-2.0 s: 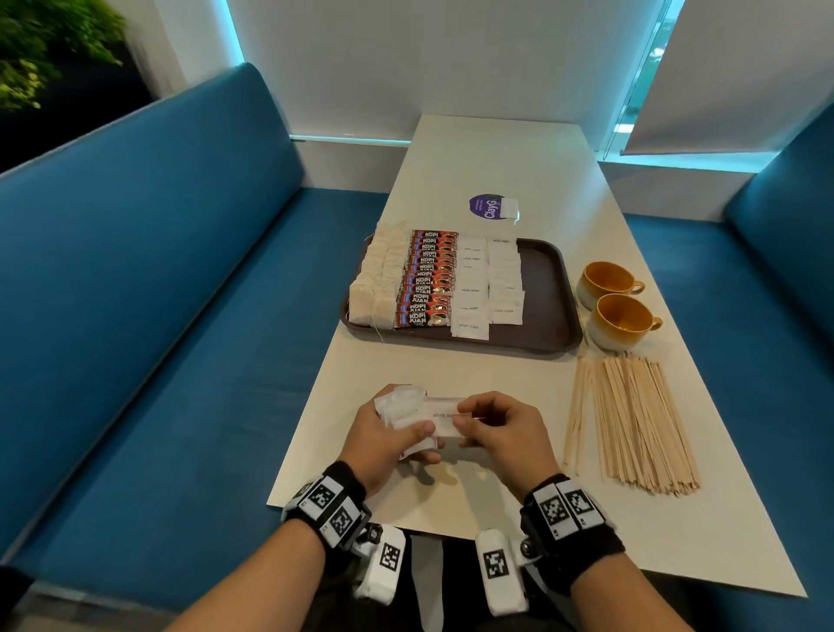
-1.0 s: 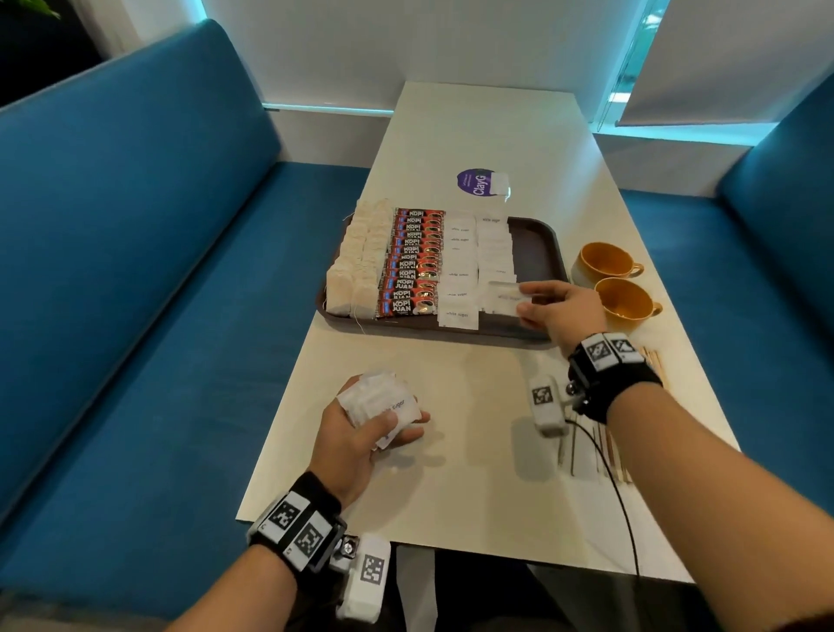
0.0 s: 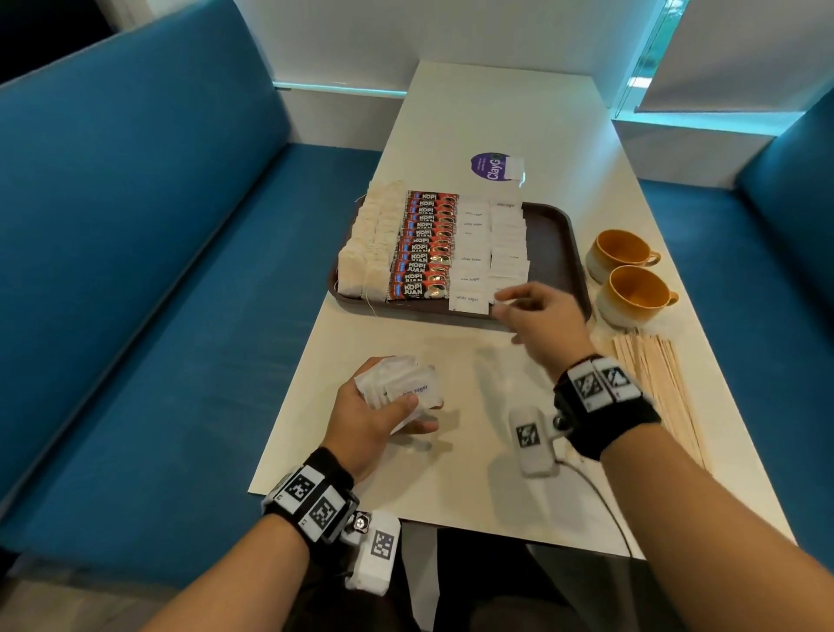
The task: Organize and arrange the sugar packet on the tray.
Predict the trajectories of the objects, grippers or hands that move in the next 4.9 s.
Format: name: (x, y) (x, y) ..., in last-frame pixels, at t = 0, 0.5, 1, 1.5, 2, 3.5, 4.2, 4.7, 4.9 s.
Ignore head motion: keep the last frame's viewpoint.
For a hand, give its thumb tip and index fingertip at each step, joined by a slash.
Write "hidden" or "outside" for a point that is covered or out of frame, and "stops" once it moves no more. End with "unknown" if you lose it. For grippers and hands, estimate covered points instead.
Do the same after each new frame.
white sugar packet: hidden (433, 390) (437, 390) (530, 285) (507, 299) (509, 302) hidden hidden hidden
white sugar packet: hidden hidden hidden hidden hidden (440, 392) (512, 292) (509, 302) (506, 300)
left hand: (417, 395)/(410, 362) (414, 382)/(408, 372) (422, 403)/(409, 377) (403, 410)/(406, 362) (404, 410)/(411, 366) (416, 389)/(407, 369) (397, 408)/(407, 365) stops
right hand: (496, 308)/(498, 300) (451, 399)/(469, 389) (454, 404)/(455, 386) (542, 298)/(547, 281) (514, 304)/(517, 295) (448, 401)/(458, 386) (516, 297)/(518, 279) (509, 302)/(510, 293) (500, 310)/(501, 305)

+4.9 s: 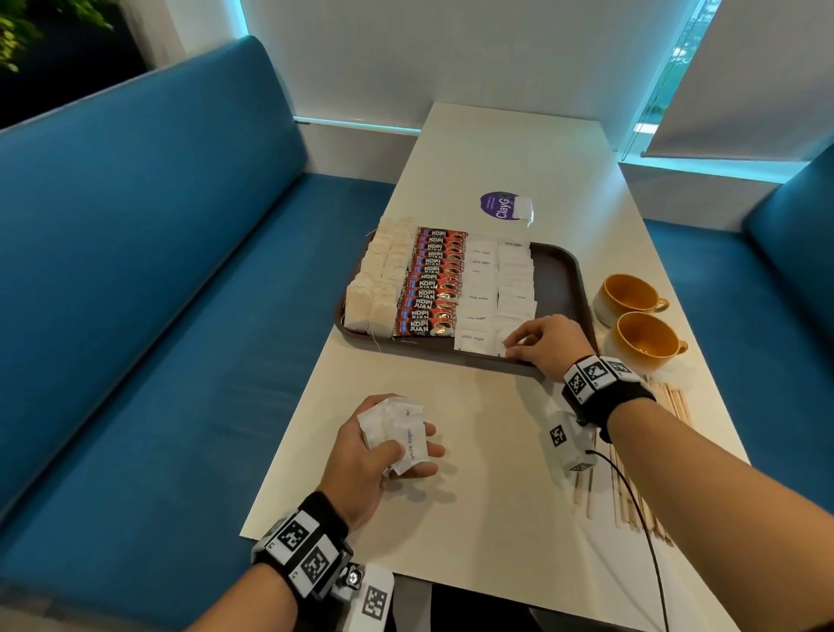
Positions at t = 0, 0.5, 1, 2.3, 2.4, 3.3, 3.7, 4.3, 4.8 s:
white sugar packet: hidden hidden (441, 433) (431, 429) (431, 429) (513, 344) (512, 345) (517, 351) (517, 351)
left hand: (398, 453)/(409, 407) (413, 443)/(411, 404) (414, 423)/(407, 402) (407, 417)/(412, 405) (402, 413)/(412, 405) (414, 442)/(416, 408) (415, 442)/(416, 406) (419, 430)/(416, 420) (416, 430)/(416, 409)
right hand: (506, 352)/(507, 346) (492, 343)/(495, 346) (452, 438)/(460, 442) (454, 434)/(450, 424) (451, 434)/(449, 425) (526, 346)/(520, 343) (520, 346)/(513, 340) (451, 442)/(455, 429) (448, 457)/(450, 447)

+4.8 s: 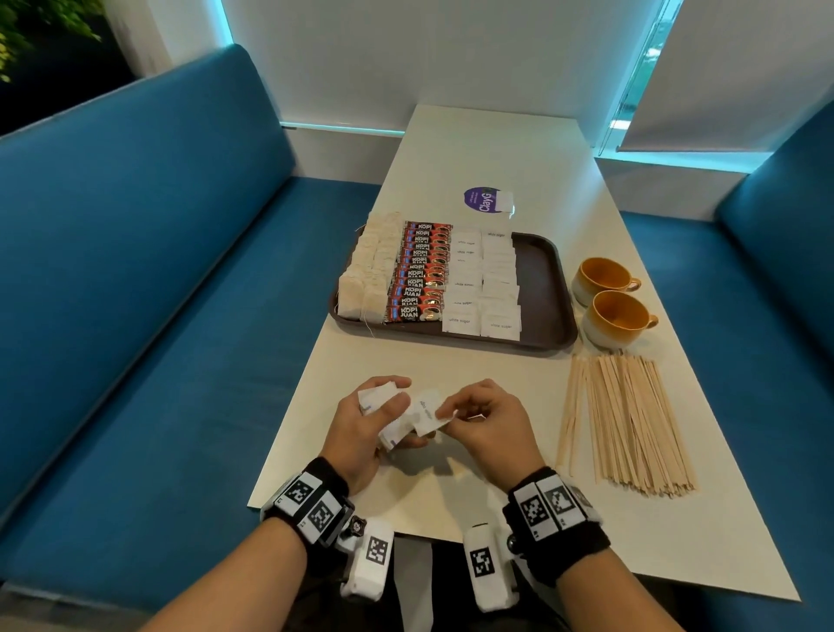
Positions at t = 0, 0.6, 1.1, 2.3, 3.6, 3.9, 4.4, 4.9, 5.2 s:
white sugar packet: (429, 413) (435, 425) (426, 397) (493, 322) (498, 320) (498, 320) hidden hidden hidden
white sugar packet: hidden hidden hidden hidden (425, 402) (425, 409) (503, 314) (498, 323) (496, 315)
left hand: (409, 400)/(408, 384) (413, 404)/(407, 384) (415, 419)/(405, 388) (393, 425)/(402, 379) (409, 400)/(417, 402) (404, 396)/(415, 403) (399, 420)/(411, 385) (406, 414)/(411, 382) (414, 406)/(410, 390)
right hand: (439, 425)/(440, 414) (438, 405)/(439, 403) (442, 417)/(440, 400) (495, 329)/(496, 327) (438, 427)/(438, 413) (441, 428)/(440, 413) (512, 324)/(514, 311) (501, 328)/(501, 323) (481, 327)/(481, 323)

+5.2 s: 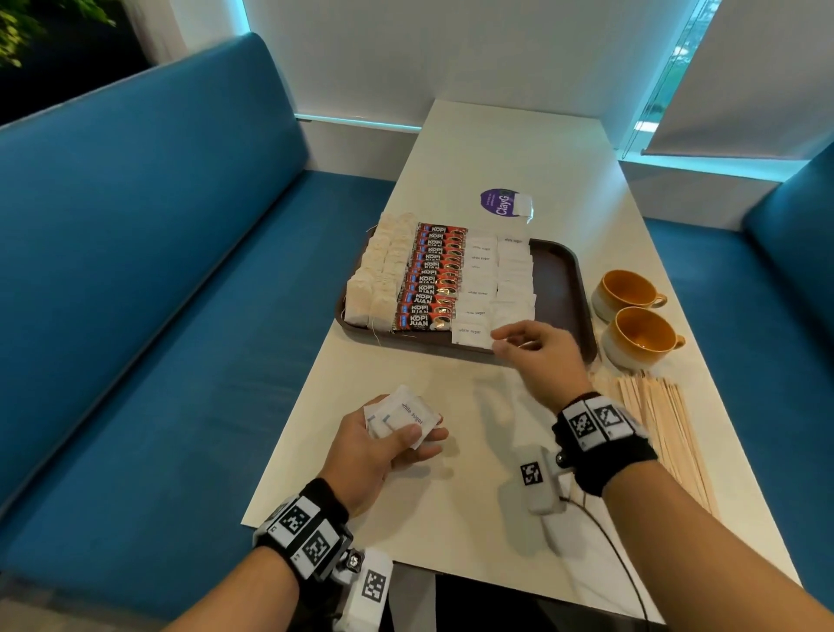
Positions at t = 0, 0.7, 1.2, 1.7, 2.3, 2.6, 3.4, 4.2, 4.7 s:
white sugar packet: hidden (440, 426) (482, 351) (472, 332) stops
white sugar packet: hidden hidden hidden hidden hidden hidden (442, 422) (513, 337) (513, 334)
left hand: (420, 426)/(417, 406) (426, 434)/(418, 415) (404, 436)/(407, 391) (406, 422)/(407, 393) (408, 425)/(408, 392) (411, 416)/(415, 400) (425, 432)/(425, 432) (400, 425)/(411, 396) (405, 424)/(409, 404)
right hand: (495, 343)/(495, 338) (455, 423)/(448, 411) (494, 365)/(493, 353) (483, 339)/(479, 334) (470, 329)/(472, 329) (457, 345)/(460, 351) (460, 421)/(476, 413) (526, 343)/(523, 336) (518, 338)/(515, 336)

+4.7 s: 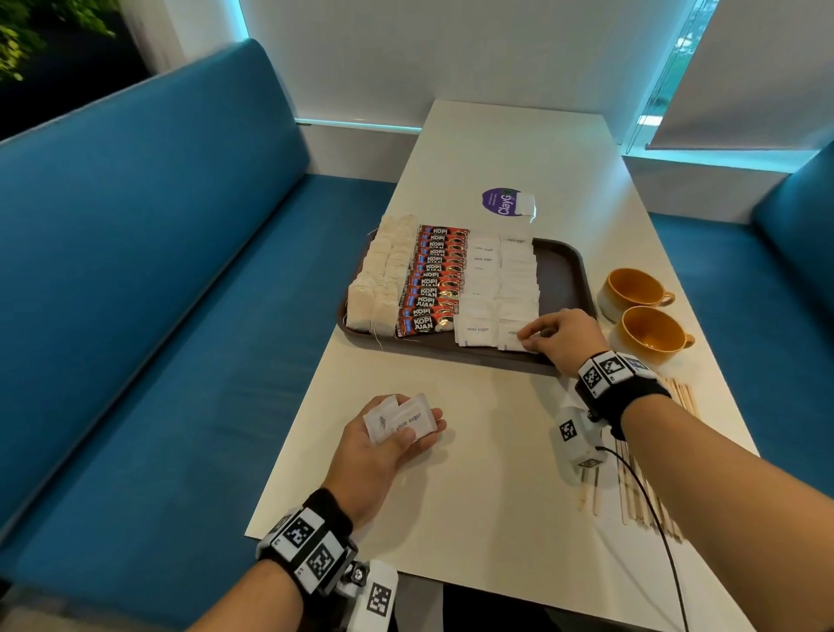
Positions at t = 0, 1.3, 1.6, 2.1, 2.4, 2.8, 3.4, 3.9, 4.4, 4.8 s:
white sugar packet: hidden (440, 428) (494, 336) (479, 337) (476, 335) (474, 334) (480, 337) stops
white sugar packet: hidden hidden (384, 422) (410, 421) (417, 424) (417, 421) (439, 430) (443, 430) (529, 337) (520, 341)
left hand: (409, 431)/(412, 411) (407, 410)/(420, 424) (395, 438)/(415, 409) (417, 427)/(403, 414) (425, 431)/(400, 415) (419, 430)/(399, 420) (415, 427)/(404, 421) (424, 444)/(425, 406) (445, 408)/(455, 381) (497, 371)/(491, 336)
right hand: (522, 340)/(519, 338) (458, 441)/(454, 419) (504, 347)/(507, 331) (492, 342)/(487, 333) (493, 340)/(487, 335) (468, 341)/(475, 341) (459, 424)/(460, 426) (453, 456)/(456, 422) (538, 346)/(539, 327) (530, 344)/(523, 343)

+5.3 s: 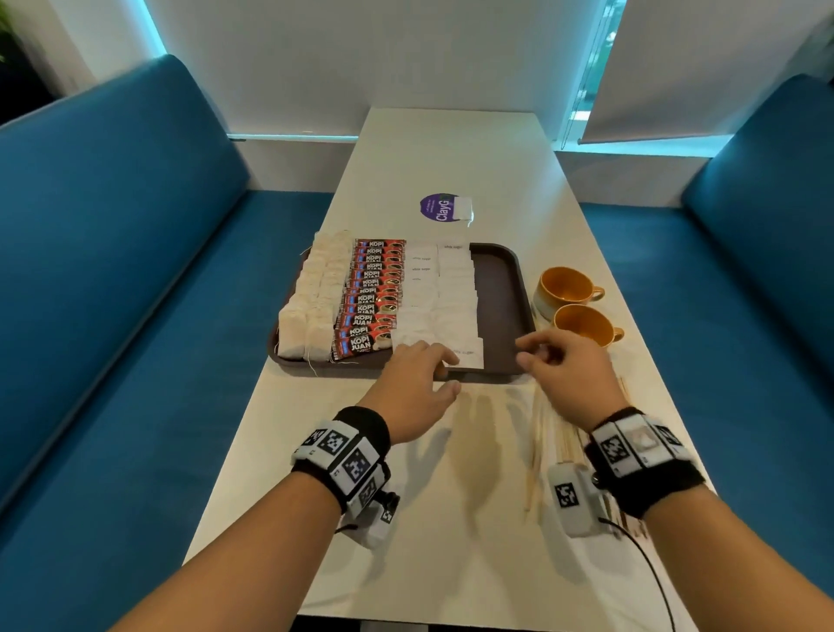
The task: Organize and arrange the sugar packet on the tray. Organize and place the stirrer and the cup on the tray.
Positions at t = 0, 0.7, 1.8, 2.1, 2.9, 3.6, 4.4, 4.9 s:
bundle of wooden stirrers: (573, 450) (602, 442) (489, 473) (483, 475) (466, 469) (456, 394) (433, 427) (458, 352)
left hand: (459, 380)/(459, 361) (576, 459)/(570, 412) (459, 486)/(466, 442) (434, 494)/(448, 459) (434, 485)/(442, 461) (458, 437)/(444, 436) (475, 472)/(451, 450) (471, 414)/(444, 413)
right hand: (521, 353)/(518, 343) (564, 449)/(619, 424) (508, 513)/(498, 443) (513, 499)/(502, 473) (489, 497)/(491, 472) (427, 370)/(449, 359) (393, 351)/(422, 398) (449, 275)/(461, 248)

